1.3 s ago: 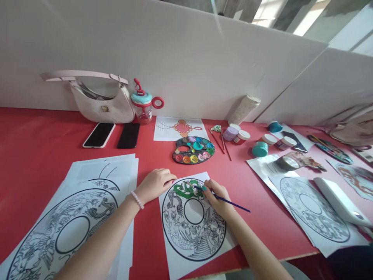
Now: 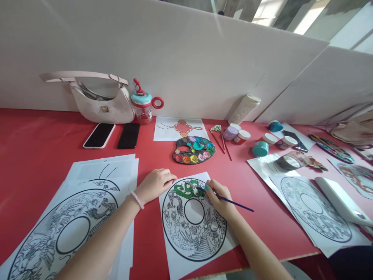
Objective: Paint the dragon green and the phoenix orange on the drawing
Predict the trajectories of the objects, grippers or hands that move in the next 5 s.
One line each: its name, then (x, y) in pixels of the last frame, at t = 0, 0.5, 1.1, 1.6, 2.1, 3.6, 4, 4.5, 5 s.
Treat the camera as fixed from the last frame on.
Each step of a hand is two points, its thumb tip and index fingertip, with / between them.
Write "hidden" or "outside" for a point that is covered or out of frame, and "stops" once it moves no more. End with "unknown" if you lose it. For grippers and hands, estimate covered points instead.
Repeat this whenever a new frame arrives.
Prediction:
blue-handled paintbrush: (226, 200) (225, 199) (227, 200) (228, 200) (228, 200) (230, 201) (228, 200) (226, 201) (232, 195)
right hand: (206, 186)/(212, 195) (206, 186)/(213, 195) (207, 186)/(213, 195) (209, 186)/(215, 195) (209, 186)/(215, 196) (209, 186)/(217, 197) (208, 186)/(215, 197) (207, 187)/(213, 196) (217, 179)/(220, 191)

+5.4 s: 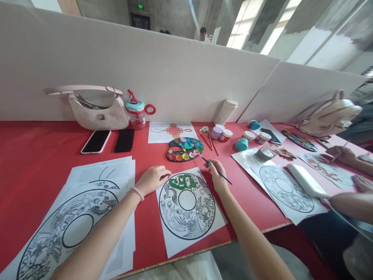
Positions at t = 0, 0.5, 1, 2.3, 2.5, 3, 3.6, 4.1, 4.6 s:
blue-handled paintbrush: (216, 170) (216, 160) (217, 160) (218, 162) (214, 163) stops
right hand: (210, 163)/(207, 163) (210, 156)/(210, 156) (211, 155)/(210, 156) (204, 157)/(206, 163) (196, 159)/(202, 168) stops

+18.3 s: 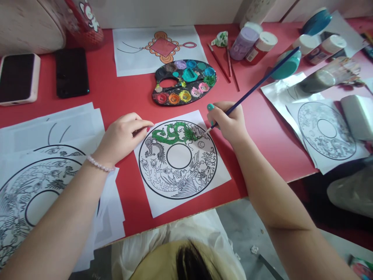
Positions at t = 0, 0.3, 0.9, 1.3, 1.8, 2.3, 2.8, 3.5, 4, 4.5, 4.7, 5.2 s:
blue-handled paintbrush: (244, 97) (243, 98) (244, 98) (248, 95) (247, 97) (248, 95) (248, 95) (247, 96) (249, 96) stops
right hand: (205, 106)/(219, 120) (204, 106)/(219, 121) (205, 105)/(219, 120) (206, 103)/(220, 120) (203, 103)/(215, 122) (205, 101)/(216, 120) (205, 100)/(214, 119) (204, 101)/(211, 119) (205, 100)/(212, 119) (205, 101)/(211, 118) (206, 99)/(212, 118) (207, 98)/(211, 115)

